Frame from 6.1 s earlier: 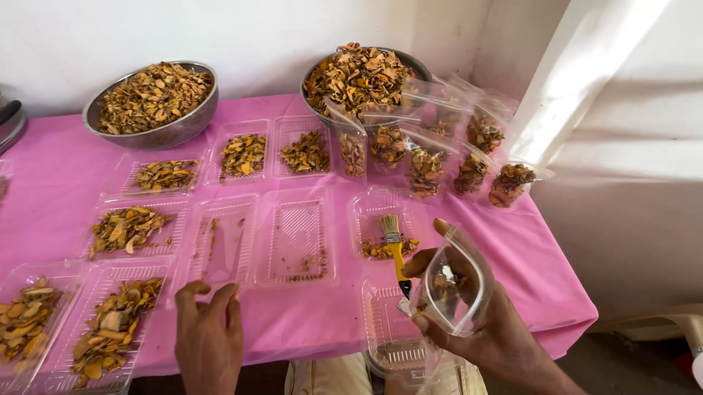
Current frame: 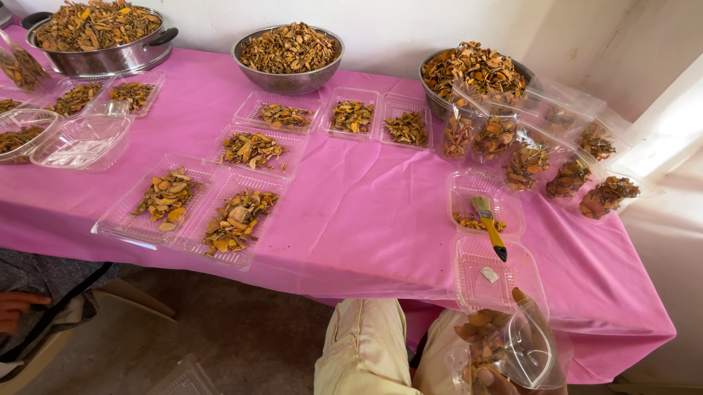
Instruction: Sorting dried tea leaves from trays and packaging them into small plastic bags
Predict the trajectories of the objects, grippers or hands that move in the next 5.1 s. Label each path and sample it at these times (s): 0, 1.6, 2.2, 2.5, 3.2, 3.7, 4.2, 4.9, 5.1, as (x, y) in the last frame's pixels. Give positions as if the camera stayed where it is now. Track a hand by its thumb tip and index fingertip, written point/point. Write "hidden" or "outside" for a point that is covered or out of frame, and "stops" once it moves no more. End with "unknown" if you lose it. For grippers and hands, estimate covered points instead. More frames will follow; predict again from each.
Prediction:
clear zip bag of dried leaves: (507, 351) (502, 358) (497, 364) (493, 363) (394, 338) (396, 228) (476, 158) (448, 172) (443, 180)
empty rectangular clear clamshell tray: hidden hidden (170, 207) (248, 206) stops
yellow-handled paintbrush: (490, 227) (490, 227) (490, 227) (490, 227) (490, 227) (490, 227) (511, 192) (503, 166) (501, 175)
right hand: (488, 372)/(516, 292) (484, 381)/(513, 303) (485, 394)/(508, 316) (468, 390)/(503, 306) (404, 364)/(403, 292) (483, 264)/(489, 219) (533, 210)/(524, 200) (516, 202)/(509, 193) (501, 217)/(490, 211)

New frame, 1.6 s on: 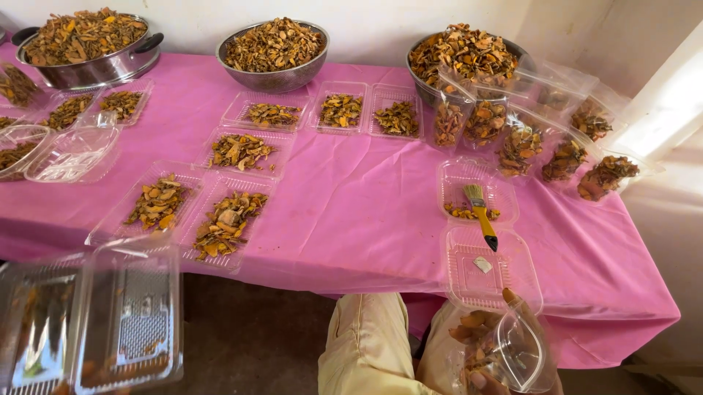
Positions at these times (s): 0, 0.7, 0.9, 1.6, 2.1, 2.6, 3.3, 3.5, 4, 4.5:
clear zip bag of dried leaves: (497, 351) (491, 358) (485, 358) (382, 338) (377, 226) (462, 148) (435, 164) (431, 173) stops
empty rectangular clear clamshell tray: hidden (160, 216) (240, 210) stops
yellow-handled paintbrush: (482, 216) (482, 216) (482, 216) (482, 216) (482, 216) (501, 179) (490, 149) (490, 158) (487, 155) (502, 142)
right hand: (478, 376)/(507, 294) (480, 389)/(502, 308) (460, 386)/(495, 299) (389, 364)/(391, 290) (474, 256)/(479, 210) (525, 197)/(516, 188) (508, 191)/(500, 181) (494, 206)/(483, 200) (488, 201)/(476, 193) (485, 205)/(471, 194)

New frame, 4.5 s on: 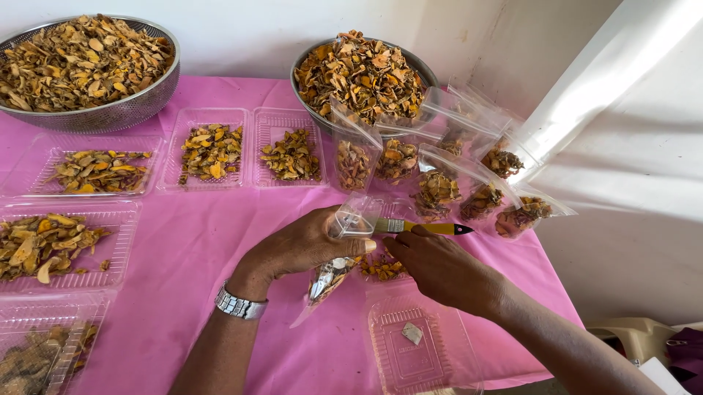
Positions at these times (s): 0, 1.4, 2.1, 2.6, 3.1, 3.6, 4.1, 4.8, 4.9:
clear zip bag of dried leaves: (339, 252) (341, 252) (342, 251) (340, 252) (343, 254) (344, 255) (338, 249) (336, 239) (336, 229)
square clear clamshell container: (402, 292) (402, 292) (402, 292) (402, 292) (402, 292) (402, 292) (393, 302) (377, 299) (377, 302)
left hand: (378, 247)/(364, 209) (375, 244)/(366, 212) (369, 242)/(363, 214) (372, 243)/(366, 212) (374, 248)/(368, 216) (382, 248)/(369, 213) (365, 240)/(346, 204) (374, 243)/(350, 196) (369, 239)/(354, 185)
right hand: (408, 265)/(391, 252) (375, 275)/(372, 258) (366, 272)/(365, 267) (393, 270)/(389, 261) (394, 280)/(387, 254) (412, 282)/(380, 269) (391, 292)/(385, 289) (396, 276)/(388, 267) (396, 266)/(388, 259)

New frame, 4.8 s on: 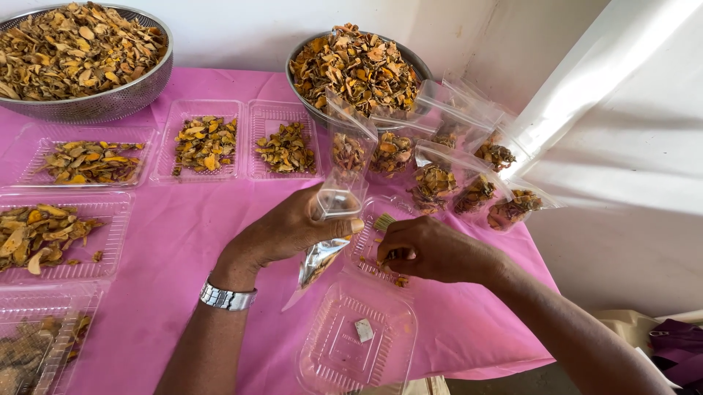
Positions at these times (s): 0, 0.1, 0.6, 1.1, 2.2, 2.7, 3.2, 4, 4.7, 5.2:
clear zip bag of dried leaves: (330, 230) (330, 220) (347, 220) (343, 222) (340, 211) (338, 211) (341, 214) (338, 208) stops
square clear clamshell container: (370, 290) (370, 292) (370, 292) (370, 292) (362, 278) (370, 283) stops
left hand: (368, 233)/(344, 188) (363, 230)/(348, 178) (380, 242)/(367, 188) (380, 231)/(363, 187) (370, 234)/(352, 175) (367, 224)/(353, 181) (370, 228)/(358, 190) (365, 217)/(351, 166) stops
right hand: (389, 267)/(381, 259) (389, 258)/(381, 250) (394, 197)/(386, 183) (356, 199)/(353, 193) (398, 290)/(388, 273) (390, 283)/(391, 278) (387, 198)/(388, 194) (386, 246)/(394, 248) (390, 274)/(400, 278) (384, 283)/(394, 284)

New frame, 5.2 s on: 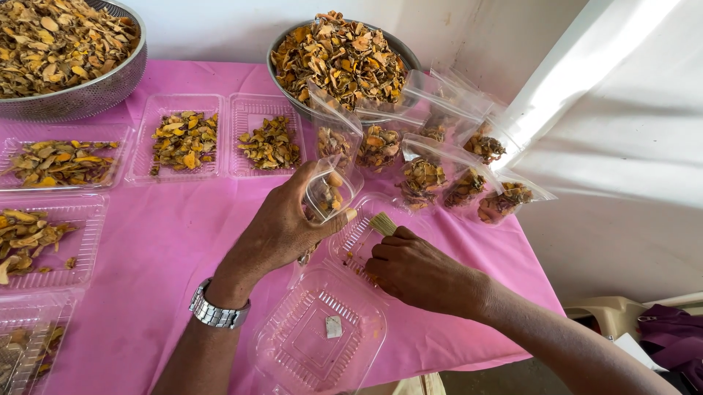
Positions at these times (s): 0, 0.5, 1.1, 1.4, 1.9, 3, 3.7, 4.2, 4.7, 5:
clear zip bag of dried leaves: (325, 206) (327, 207) (328, 213) (324, 210) (310, 222) (306, 204) (368, 164) (518, 186) (538, 278) (517, 358)
left hand: (352, 217)/(336, 160) (351, 218)/(336, 161) (357, 224)/(339, 162) (354, 219)/(351, 161) (333, 202)/(345, 172) (301, 163)/(305, 160) (312, 176)/(312, 136) (346, 247)/(363, 207) (278, 248)/(276, 208) outside
right hand: (374, 281)/(384, 282) (376, 278)/(382, 277) (349, 182)/(353, 189) (332, 180)/(326, 182) (338, 193)/(347, 188) (325, 181)/(329, 174) (436, 151)/(439, 152) (612, 177)/(617, 181) (669, 277)/(654, 280) (651, 343)/(632, 344)

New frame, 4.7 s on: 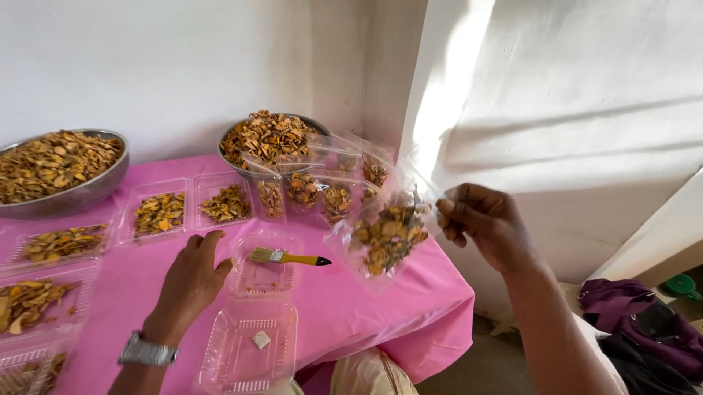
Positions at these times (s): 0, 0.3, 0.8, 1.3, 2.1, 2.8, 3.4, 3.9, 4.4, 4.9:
clear zip bag of dried leaves: (387, 227) (374, 270) (357, 287) (356, 293) (354, 305) (367, 313) (385, 318) (387, 219) (369, 212) (368, 212)
left hand: (234, 267)/(231, 241) (311, 330)/(318, 316) (308, 338)/(289, 323) (310, 328)/(302, 323) (301, 331)/(310, 321) (319, 346)/(332, 344) (333, 354)/(345, 345) (347, 379)/(353, 363) (342, 384)/(352, 373) (339, 388)/(349, 378)
right hand: (445, 204)/(444, 210) (431, 235)/(428, 241) (421, 259)/(420, 267) (417, 273)/(411, 272) (415, 301)/(417, 294) (427, 306)/(426, 307) (450, 308)/(449, 307) (425, 206)/(424, 210) (394, 198)/(394, 202) (389, 196)/(388, 185)

